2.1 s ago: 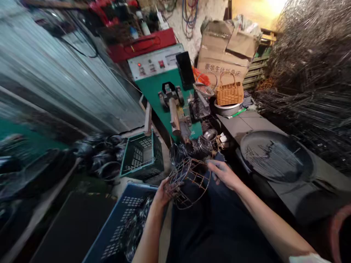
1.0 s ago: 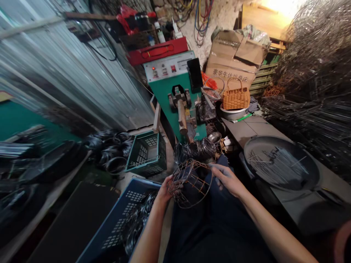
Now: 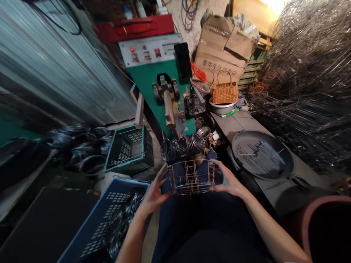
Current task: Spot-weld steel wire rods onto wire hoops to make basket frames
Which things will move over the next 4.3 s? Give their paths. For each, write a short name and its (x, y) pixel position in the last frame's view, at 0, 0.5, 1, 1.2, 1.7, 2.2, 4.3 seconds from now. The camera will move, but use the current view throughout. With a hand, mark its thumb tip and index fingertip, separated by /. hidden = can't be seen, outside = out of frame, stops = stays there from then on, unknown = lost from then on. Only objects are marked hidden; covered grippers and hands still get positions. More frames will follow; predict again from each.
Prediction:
wire basket frame: (193, 177) (191, 181) (191, 181) (192, 181) (192, 180) (194, 180) (231, 121)
left hand: (174, 191)/(165, 165) (176, 198)/(168, 168) (177, 197)/(172, 172) (177, 197)/(172, 172) (177, 195)/(171, 171) (178, 192)/(172, 168) unknown
right hand: (211, 189)/(211, 161) (213, 194)/(211, 165) (214, 193)/(211, 166) (215, 192)/(212, 166) (214, 192)/(211, 165) (214, 192)/(214, 165) (228, 173)/(226, 173)

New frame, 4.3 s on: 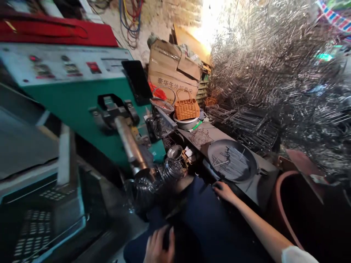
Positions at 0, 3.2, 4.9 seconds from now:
bundle of wire hoops: hidden outside (198, 258)
right hand: (213, 189)/(212, 190) (198, 200)/(197, 196) (223, 189)/(219, 184)

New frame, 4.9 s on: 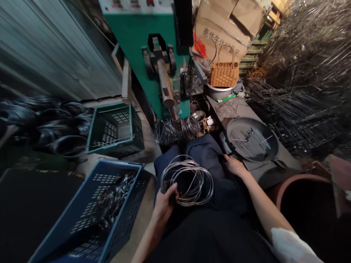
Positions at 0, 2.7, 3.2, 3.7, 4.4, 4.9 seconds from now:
bunch of straight steel rods: hidden hidden hidden hidden (246, 146) (252, 138)
right hand: (227, 160)/(225, 155) (233, 144)/(235, 144) unknown

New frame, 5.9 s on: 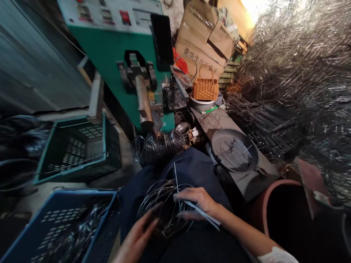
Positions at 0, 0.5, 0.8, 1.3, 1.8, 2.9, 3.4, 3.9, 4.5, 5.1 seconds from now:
bunch of straight steel rods: (200, 212) (191, 213) (193, 217) (189, 208) (186, 198) (187, 186) (182, 174) (180, 157) (181, 151) (183, 156)
single wire hoop: (169, 182) (179, 176) (180, 177) (180, 171) (174, 164) (174, 154) (169, 146) (160, 130) (158, 128) (158, 133)
left hand: (158, 218)/(162, 204) (167, 186)/(165, 176) (166, 187)/(167, 178) (167, 180)/(167, 168) (156, 170)/(161, 162) (161, 162)/(161, 152) (158, 151)/(156, 143) (154, 132)/(154, 132) (156, 128)/(155, 133) (155, 134)/(154, 135)
right hand: (180, 219)/(174, 198) (178, 208)/(168, 192) (181, 207)/(170, 194) (181, 199)/(167, 186) (178, 190)/(165, 180) (179, 179)/(164, 171) (171, 165)/(166, 160) (165, 145)/(167, 148) (165, 141)/(167, 144) (166, 147)/(165, 148)

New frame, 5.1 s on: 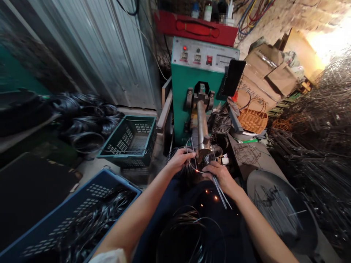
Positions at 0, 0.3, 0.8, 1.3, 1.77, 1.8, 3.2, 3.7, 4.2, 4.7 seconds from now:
bunch of straight steel rods: (220, 191) (228, 195) (225, 190) (234, 205) (233, 195) (232, 195) (225, 239) (227, 233) (226, 229) (216, 179)
single wire hoop: (200, 154) (193, 182) (187, 193) (190, 194) (190, 200) (190, 200) (191, 194) (191, 188) (191, 184) (189, 152)
left hand: (197, 154)/(194, 154) (188, 171)/(186, 174) (187, 189)/(185, 190) (187, 190)/(183, 191) (187, 195)/(182, 194) (187, 196)/(182, 195) (186, 187)/(183, 189) (187, 182)/(183, 186) (187, 178)/(182, 180) (187, 147)/(183, 149)
right hand: (205, 172)/(203, 173) (218, 190)/(215, 191) (226, 204)/(226, 206) (228, 209)/(228, 210) (229, 208)/(231, 209) (229, 209)/(231, 210) (204, 224)/(199, 207) (205, 217)/(199, 202) (204, 209)/(199, 196) (204, 163)/(202, 158)

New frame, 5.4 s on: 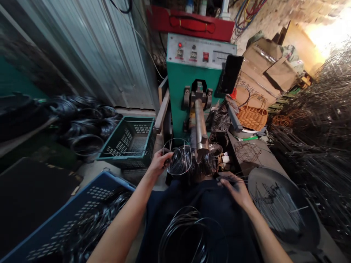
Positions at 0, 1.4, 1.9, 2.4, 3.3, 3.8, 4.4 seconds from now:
bunch of straight steel rods: (231, 183) (249, 202) (255, 254) outside (223, 245) (221, 240) (221, 242)
single wire hoop: hidden hidden (182, 247) (209, 202) (211, 186) stops
left hand: (175, 153)/(171, 155) (170, 239)/(174, 240) (168, 261)/(172, 242) (196, 208)/(195, 192) (197, 192)/(197, 179) (198, 192)/(197, 179) (198, 194)/(197, 182)
right hand: (220, 179)/(218, 175) (235, 212)/(237, 216) (231, 251)/(224, 232) (204, 242)/(195, 222) (208, 218)/(199, 207) stops

